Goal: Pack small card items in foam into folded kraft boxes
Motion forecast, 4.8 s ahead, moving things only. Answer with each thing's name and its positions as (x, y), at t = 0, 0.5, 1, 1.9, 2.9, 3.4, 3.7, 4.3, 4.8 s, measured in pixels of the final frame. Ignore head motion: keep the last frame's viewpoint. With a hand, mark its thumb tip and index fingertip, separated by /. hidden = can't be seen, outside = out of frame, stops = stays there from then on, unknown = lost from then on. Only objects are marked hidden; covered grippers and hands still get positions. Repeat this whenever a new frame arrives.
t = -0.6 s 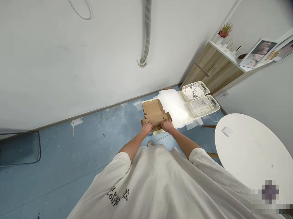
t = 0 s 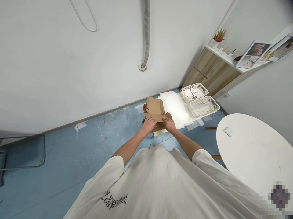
brown kraft folding box: (156, 111) (168, 110) (212, 121) (257, 164) (253, 151) stops
left hand: (156, 124)/(159, 122) (168, 121)/(172, 116) (208, 134)/(214, 131) (248, 165)/(248, 164) (237, 151)/(239, 152) (243, 156)/(245, 155) (243, 155)/(249, 155) (245, 156)/(249, 155) (242, 152)/(249, 153)
right hand: (165, 123)/(162, 118) (179, 117)/(176, 112) (220, 137)/(220, 128) (261, 180)/(258, 174) (250, 164)/(245, 163) (256, 164)/(250, 163) (267, 161)/(263, 159) (271, 163)/(265, 162) (248, 161)/(255, 156)

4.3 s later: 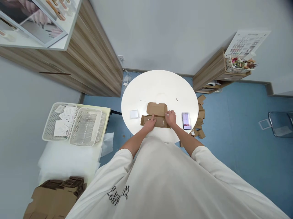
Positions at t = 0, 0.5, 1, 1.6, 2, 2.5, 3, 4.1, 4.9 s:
left hand: (154, 126)/(156, 121) (150, 127)/(154, 121) (145, 125)/(145, 118) (151, 129)/(152, 121) (148, 128)/(150, 124) (150, 127)/(153, 119) stops
right hand: (166, 114)/(165, 114) (158, 127)/(159, 116) (158, 128)/(159, 116) (158, 129)/(159, 116) (158, 129)/(159, 116) (158, 128)/(159, 116) (168, 129)/(172, 121) (160, 128)/(161, 124) (161, 130)/(161, 124)

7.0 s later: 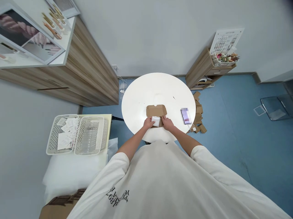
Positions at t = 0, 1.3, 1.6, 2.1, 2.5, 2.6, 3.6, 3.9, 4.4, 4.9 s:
brown kraft folding box: (157, 114) (157, 115) (157, 115) (158, 117) (158, 118) (157, 117) (157, 120) (157, 121) (157, 117) (157, 117)
left hand: (155, 122)/(154, 119) (148, 119)/(147, 115) (150, 114)/(150, 112) (146, 109)/(149, 112) (145, 109)/(150, 112) (145, 108)/(150, 111) (150, 127)/(148, 119) (153, 127)/(151, 120) (150, 119)/(149, 114) (150, 118)/(151, 113)
right hand: (164, 125)/(161, 117) (168, 118)/(168, 113) (166, 114)/(167, 109) (172, 109)/(166, 110) (173, 109)/(166, 111) (173, 108)/(166, 110) (164, 127)/(165, 120) (164, 127)/(164, 121) (165, 119)/(165, 113) (165, 118)/(164, 113)

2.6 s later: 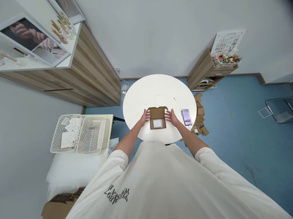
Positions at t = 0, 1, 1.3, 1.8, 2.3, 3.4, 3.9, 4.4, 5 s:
brown kraft folding box: (157, 118) (157, 121) (157, 122) (157, 117) (157, 118) (157, 118) (156, 122) (156, 123) (178, 117)
left hand: (145, 109)/(150, 112) (151, 128)/(148, 120) (153, 128)/(151, 121) (150, 120)/(149, 114) (150, 118)/(151, 114) (150, 122)/(149, 114) (148, 131)/(150, 125) (151, 129)/(150, 121) (171, 125)/(170, 117)
right hand: (173, 109)/(166, 111) (164, 128)/(165, 121) (163, 128)/(164, 122) (165, 120)/(165, 114) (165, 119)/(164, 114) (163, 120)/(165, 113) (162, 129)/(163, 125) (160, 128)/(162, 124) (183, 124)/(183, 120)

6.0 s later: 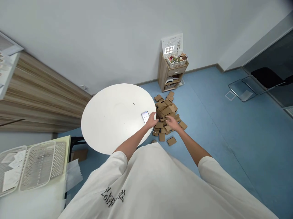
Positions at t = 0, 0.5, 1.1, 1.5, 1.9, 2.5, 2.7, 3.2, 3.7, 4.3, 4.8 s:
left hand: (158, 120)/(157, 112) (146, 122)/(143, 115) (109, 137)/(106, 130) (85, 151)/(84, 145) (75, 160)/(75, 154) (43, 169)/(42, 162) (40, 168)/(39, 161) (41, 163)/(36, 155) stops
right hand: (166, 120)/(165, 117) (154, 120)/(153, 117) (119, 131)/(118, 128) (92, 148)/(92, 144) (84, 151)/(83, 148) (56, 155)/(56, 154) (43, 156)/(42, 156) (34, 154)/(35, 154) (35, 154)/(38, 154) (29, 156)/(34, 154) (31, 152)/(36, 150)

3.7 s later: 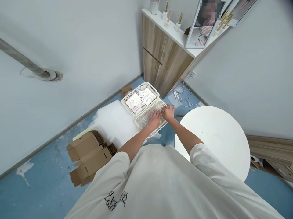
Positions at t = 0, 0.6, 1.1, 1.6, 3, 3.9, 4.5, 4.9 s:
small clear plastic case: hidden hidden (168, 117) (194, 138) (206, 165) (207, 164) (206, 163) (203, 161)
left hand: (158, 122)/(162, 113) (158, 123)/(162, 113) (160, 123)/(163, 115) (190, 139)/(194, 132) (202, 172)/(202, 167) (204, 164)/(206, 159) (203, 160)/(204, 158) (198, 162)/(199, 158)
right hand: (163, 111)/(161, 110) (162, 110)/(161, 109) (173, 116)/(172, 115) (199, 142)/(198, 143) (210, 171)/(209, 165) (212, 170)/(210, 166) (210, 168)/(206, 165) (206, 169)/(204, 165)

